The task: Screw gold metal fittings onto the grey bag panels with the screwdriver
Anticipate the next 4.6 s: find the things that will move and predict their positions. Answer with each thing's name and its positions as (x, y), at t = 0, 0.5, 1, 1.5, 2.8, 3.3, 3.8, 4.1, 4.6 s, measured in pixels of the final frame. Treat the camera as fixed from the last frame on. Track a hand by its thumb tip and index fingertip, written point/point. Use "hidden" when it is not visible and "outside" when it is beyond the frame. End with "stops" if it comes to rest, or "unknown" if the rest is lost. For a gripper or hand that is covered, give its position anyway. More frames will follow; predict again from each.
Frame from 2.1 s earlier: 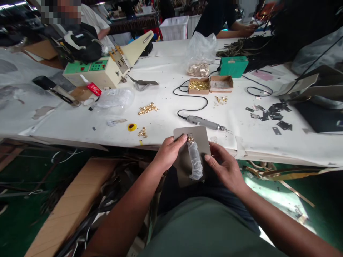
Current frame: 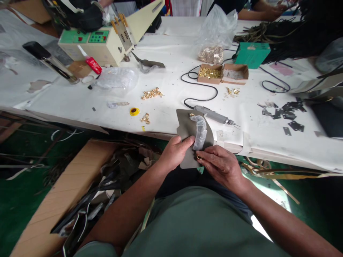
grey bag panel with plastic-wrapped handle: (195, 138) (198, 136) (303, 147) hidden hidden hidden hidden hidden hidden
grey bag panel with plastic-wrapped handle: hidden hidden hidden hidden (168, 103) (143, 156) (141, 159) (142, 156) (162, 137)
gold metal ring fitting: hidden hidden hidden hidden hidden hidden (144, 118) (147, 111) (162, 130)
left hand: (196, 137)/(193, 144) (198, 136)/(196, 139) (204, 127)/(201, 130) (195, 125)/(197, 128) (145, 116)/(166, 113) (132, 150)/(139, 147) (128, 151)/(139, 146) (131, 148)/(141, 143) (157, 140)/(162, 139)
right hand: (202, 162)/(196, 154) (215, 151)/(210, 144) (335, 134)/(310, 135) (267, 106)/(267, 105) (178, 91)/(182, 97) (149, 120)/(152, 120) (145, 117)/(144, 117) (146, 113)/(149, 114) (164, 132)/(166, 131)

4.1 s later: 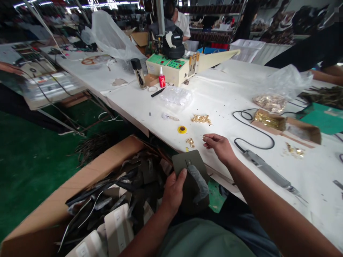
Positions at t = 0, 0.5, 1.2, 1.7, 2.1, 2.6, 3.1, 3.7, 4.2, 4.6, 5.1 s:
grey bag panel with plastic-wrapped handle: (191, 181) (223, 174) (239, 184) (238, 183) (241, 179) (244, 178) (249, 203) (260, 218) (256, 216) (255, 214) (249, 212)
gold metal ring fitting: (204, 136) (228, 169) (244, 182) (242, 181) (245, 179) hidden hidden hidden hidden hidden hidden
left hand: (186, 169)/(190, 166) (217, 176)/(216, 173) (234, 191)/(235, 187) (233, 189)/(236, 188) (237, 191)/(241, 185) (245, 201)/(242, 170) (246, 177)/(241, 161) (255, 185)/(251, 182) (251, 182)/(250, 180) (249, 181)/(250, 177) (251, 182)/(256, 179)
right hand: (204, 138)/(203, 139) (231, 172)/(229, 170) (247, 186)/(246, 184) (246, 185)/(245, 185) (248, 183)/(248, 183) (248, 194)/(245, 175) (266, 176)/(249, 175) (261, 183)/(258, 187) (258, 182)/(264, 190) (256, 182)/(260, 186) (256, 180)/(257, 182)

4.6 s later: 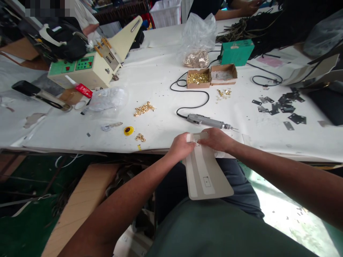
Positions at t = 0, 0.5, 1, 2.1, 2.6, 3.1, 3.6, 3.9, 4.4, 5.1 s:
grey bag panel with plastic-wrapped handle: (206, 167) (201, 169) (198, 166) (198, 168) (199, 168) (199, 168) (199, 168) stops
right hand: (200, 141)/(203, 143) (199, 140)/(201, 141) (218, 115)/(218, 115) (251, 119)/(251, 119) (252, 119)/(252, 118) (220, 103)/(219, 103) (216, 103)/(215, 102) (217, 103)/(217, 104) (217, 102)/(217, 103) (218, 98)/(219, 100)

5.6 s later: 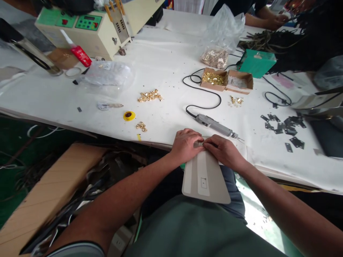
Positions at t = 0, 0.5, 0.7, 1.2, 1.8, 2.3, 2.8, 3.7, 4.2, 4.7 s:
grey corded electric screwdriver: (216, 126) (216, 126) (216, 126) (216, 126) (233, 111) (241, 117) (237, 118) hidden hidden (234, 124)
right hand: (206, 145)/(204, 148) (204, 144)/(204, 146) (204, 143)/(205, 146) (210, 140)/(206, 140) (235, 116)/(224, 118) (216, 121)/(219, 130) (210, 123)/(213, 132) unknown

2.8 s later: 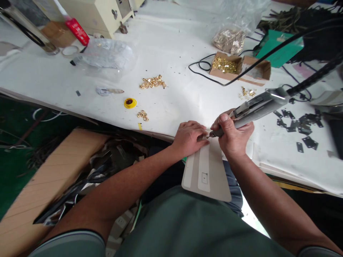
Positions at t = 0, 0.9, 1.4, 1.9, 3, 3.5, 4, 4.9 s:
grey bag panel with plastic-wrapped handle: (206, 168) (205, 168) (206, 168) (207, 168) (205, 169) (204, 163) (209, 170) (217, 155)
grey corded electric screwdriver: (253, 111) hidden hidden (249, 117) (241, 114) (218, 110) (225, 120) (225, 120)
left hand: (208, 142)/(207, 136) (208, 142)/(207, 138) (208, 141)/(208, 136) (208, 141)/(207, 136) (208, 140)/(207, 136) (207, 142)/(208, 132) (207, 143)/(213, 130) (223, 177)/(209, 147)

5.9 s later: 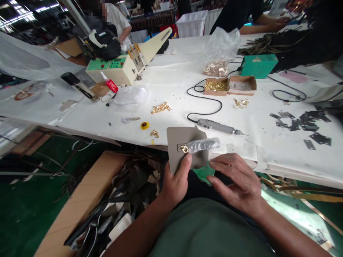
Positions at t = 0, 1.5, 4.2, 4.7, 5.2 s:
grey bag panel with plastic-wrapped handle: (188, 148) (198, 155) (197, 169) (154, 173) (149, 181)
gold metal ring fitting: (184, 149) (199, 151) hidden hidden hidden
left hand: (188, 156)/(187, 150) (203, 159)/(204, 156) (189, 192)/(188, 175) (150, 187)/(147, 173) (140, 166)/(148, 164)
right hand: (210, 175)/(208, 164) (205, 156)/(205, 157) unknown

